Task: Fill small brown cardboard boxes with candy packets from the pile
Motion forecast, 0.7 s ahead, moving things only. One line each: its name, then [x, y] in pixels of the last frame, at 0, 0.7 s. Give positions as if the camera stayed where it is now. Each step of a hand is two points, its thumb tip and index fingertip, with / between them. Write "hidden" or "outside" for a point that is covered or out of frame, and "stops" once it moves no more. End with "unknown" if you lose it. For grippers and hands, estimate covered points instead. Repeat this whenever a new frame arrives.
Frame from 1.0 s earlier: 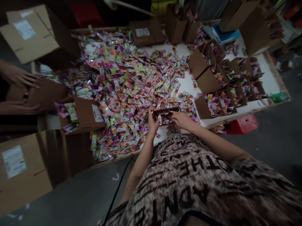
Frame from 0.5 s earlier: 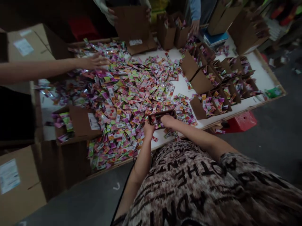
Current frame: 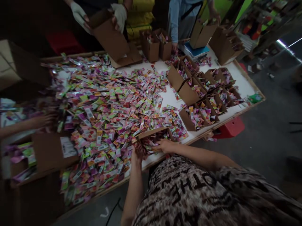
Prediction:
small brown candy box: [153, 141] [176, 87]
right hand: [162, 149]/[152, 147] [171, 94]/[171, 92]

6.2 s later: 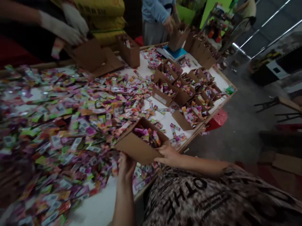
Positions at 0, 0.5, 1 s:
small brown candy box: [142, 141] [180, 119] [182, 116]
left hand: [121, 150]/[129, 143] [167, 120]/[173, 120] [171, 114]/[175, 118]
right hand: [153, 160]/[153, 157] [184, 130]/[183, 130] [193, 114]/[190, 113]

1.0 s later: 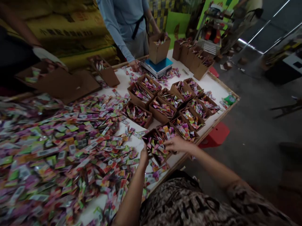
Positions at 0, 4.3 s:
small brown candy box: [156, 147] [172, 145]
small brown candy box: [170, 133] [190, 137]
left hand: [146, 143]/[151, 147] [178, 156]/[169, 146]
right hand: [165, 149]/[163, 146] [191, 138]/[189, 138]

